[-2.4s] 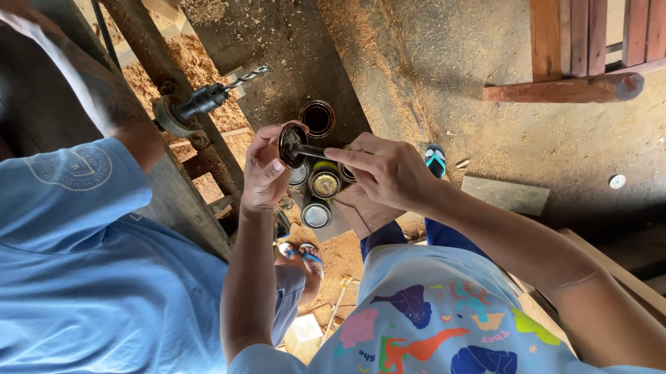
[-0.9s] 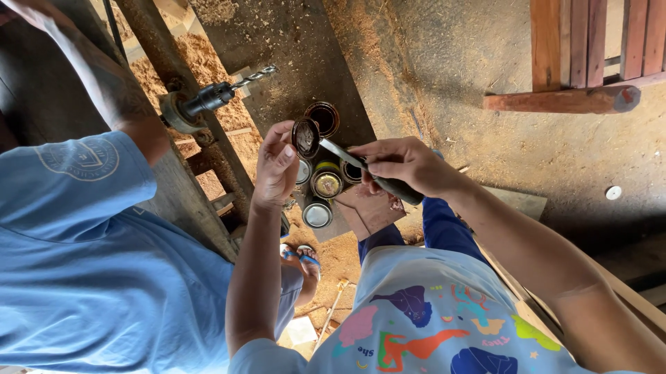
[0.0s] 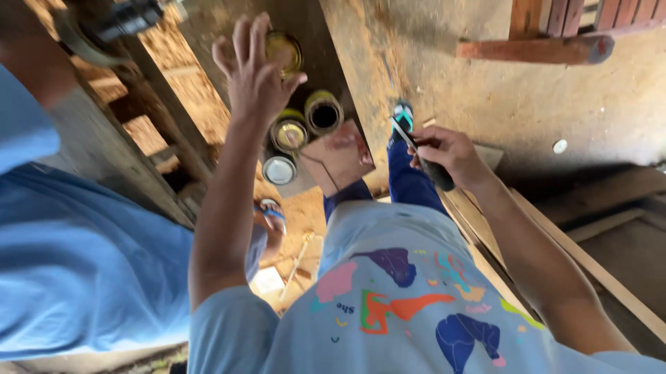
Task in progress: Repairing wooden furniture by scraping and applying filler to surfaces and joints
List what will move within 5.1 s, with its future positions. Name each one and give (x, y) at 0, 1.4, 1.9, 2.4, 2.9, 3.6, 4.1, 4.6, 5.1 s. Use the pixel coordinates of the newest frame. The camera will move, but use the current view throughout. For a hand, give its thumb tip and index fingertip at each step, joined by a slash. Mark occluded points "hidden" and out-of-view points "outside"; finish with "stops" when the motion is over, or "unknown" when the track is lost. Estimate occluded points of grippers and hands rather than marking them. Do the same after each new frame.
black-handled chisel: (421, 154) (386, 170) (385, 169) (385, 172) (389, 171) (388, 175) (385, 167) (384, 164) (381, 170)
square wooden mixing board: (337, 159) (331, 185) stops
left hand: (305, 76)/(286, 54) (340, 177)/(330, 185) stops
right hand: (418, 152)/(409, 140) (392, 175)/(380, 169) (390, 176)/(381, 170) (387, 176)/(380, 170) (389, 175)/(383, 167) (392, 179)/(383, 175) (388, 172)/(384, 169) stops

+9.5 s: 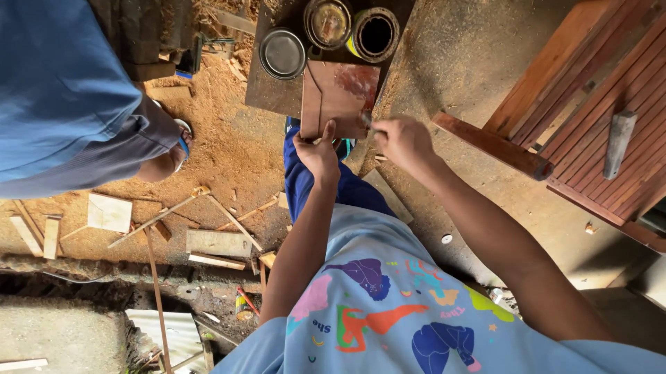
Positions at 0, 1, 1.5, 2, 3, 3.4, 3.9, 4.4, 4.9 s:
black-handled chisel: (375, 127) (414, 177) (402, 171) (398, 169) (359, 150) (361, 152) (401, 175) (442, 183) (449, 204)
square wooden mixing board: (339, 101) (345, 114) (345, 119) (341, 117) (343, 115) (341, 117) (340, 118) (338, 108) (338, 103)
left hand: (333, 119)/(311, 127) (328, 129)/(320, 127) (321, 133)/(320, 137) (316, 133)/(317, 138) (319, 133)/(323, 140) (317, 133)/(320, 140) (316, 133)/(319, 139) (323, 131)/(317, 128) (311, 128)/(304, 137)
right hand: (380, 145)/(373, 140) (400, 164)/(390, 149) (391, 157)/(381, 141) (386, 154)/(375, 138) (375, 163)/(357, 150) (378, 166)/(361, 155) (382, 160)/(368, 155) (425, 165)/(421, 170) (443, 190)/(438, 191)

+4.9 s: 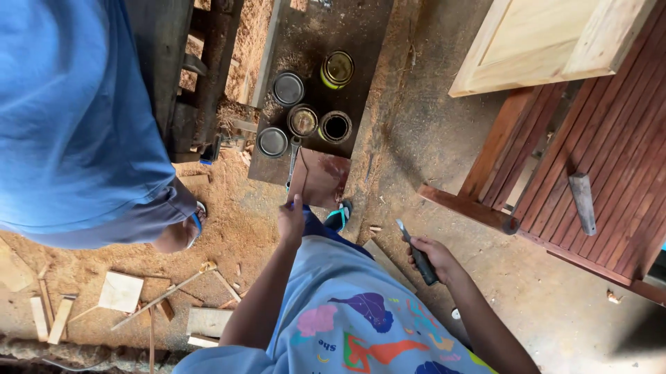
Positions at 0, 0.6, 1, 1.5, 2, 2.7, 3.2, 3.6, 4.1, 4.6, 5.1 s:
black-handled chisel: (417, 253) (400, 234) (369, 170) (308, 126) (311, 131) (335, 137) (324, 143) (319, 143) (325, 143) (349, 155) (317, 136)
stained gold can lid: (303, 122) (306, 123) (292, 116) (289, 159) (288, 157) (287, 156) (290, 158) (290, 158) (291, 158) (291, 136) (286, 149)
left hand: (298, 197)/(294, 205) (306, 141)/(306, 127) (302, 131)/(288, 98) (290, 172)/(291, 136) (290, 170)/(291, 137) (293, 171)/(288, 137) (295, 173)/(291, 139) (296, 174)/(292, 142) (297, 174)/(293, 142) (292, 149)/(292, 120) (284, 160)/(292, 143)
right hand: (411, 241)/(407, 243) (393, 232)/(393, 217) (365, 183)/(368, 161) (328, 149)/(316, 134) (319, 147)/(313, 136) (335, 134)/(332, 134) (326, 140)/(323, 137) (319, 135)/(317, 135) (327, 137)/(319, 135) (350, 162)/(347, 150) (332, 157)/(328, 145)

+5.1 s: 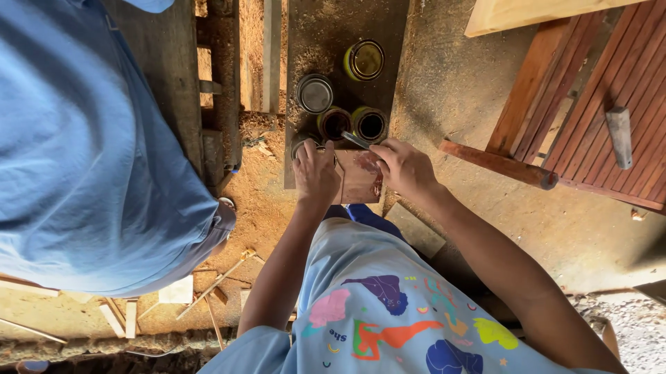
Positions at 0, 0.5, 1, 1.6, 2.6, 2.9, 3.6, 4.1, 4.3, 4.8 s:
black-handled chisel: (361, 142) (396, 166) (421, 186) (473, 225) (501, 289) (504, 313) (519, 324) (596, 335) (625, 309) outside
square wooden mixing board: (356, 177) (356, 177) (356, 177) (356, 177) (356, 177) (356, 177) (360, 177) (581, 237) (634, 232) outside
stained gold can lid: (324, 154) (326, 155) (334, 124) stops
left hand: (325, 167)/(329, 147) (326, 166)/(327, 141) (337, 143)/(337, 124) (390, 222)/(395, 218) (466, 278)/(470, 271) (369, 223)/(364, 226) (341, 186)/(336, 188) (561, 235)/(557, 225) (611, 227)/(605, 211) (640, 180)/(637, 175)
right hand: (380, 163)/(374, 151) (401, 170)/(392, 159) (432, 186)/(416, 177) (481, 230)/(469, 217) (499, 300)/(493, 288) (510, 313)/(505, 307) (526, 321)/(519, 315) (594, 326)/(598, 314) (619, 316)/(632, 301) (663, 262)/outside

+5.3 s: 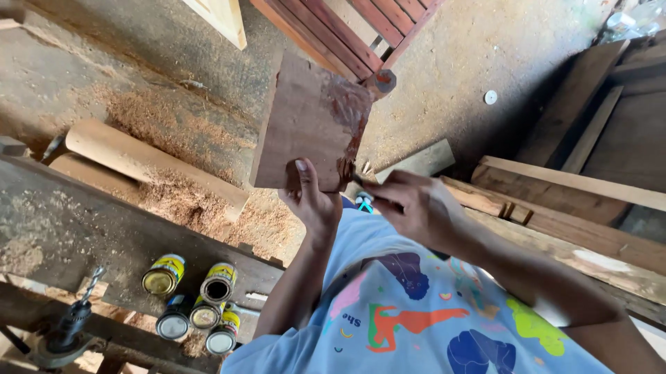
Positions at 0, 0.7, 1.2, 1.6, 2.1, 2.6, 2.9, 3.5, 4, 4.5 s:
black-handled chisel: (367, 186) (359, 183) (375, 184) (359, 190) (358, 187) (364, 179) (356, 189) (362, 184) (353, 194) (350, 202)
square wooden mixing board: (311, 125) (301, 131) (301, 138) (297, 144) (292, 154) (296, 138) (294, 144) (295, 143) (294, 148) (292, 157)
left hand: (296, 174)/(296, 173) (289, 170)/(297, 181) (287, 182)/(281, 183) (282, 189)/(267, 183) (305, 182)/(290, 181) (299, 181)/(276, 180) (292, 182)/(272, 177) (307, 187)/(282, 195) (297, 186)/(286, 193) (299, 183)/(291, 187)
right hand: (373, 203)/(365, 193) (363, 194)/(353, 185) (372, 198)/(365, 188) (374, 207)/(369, 201) (370, 203)/(366, 201) (372, 203)/(367, 202) (366, 206)/(364, 202) (372, 206)/(368, 206) (367, 211)/(363, 206) (361, 212)/(363, 214)

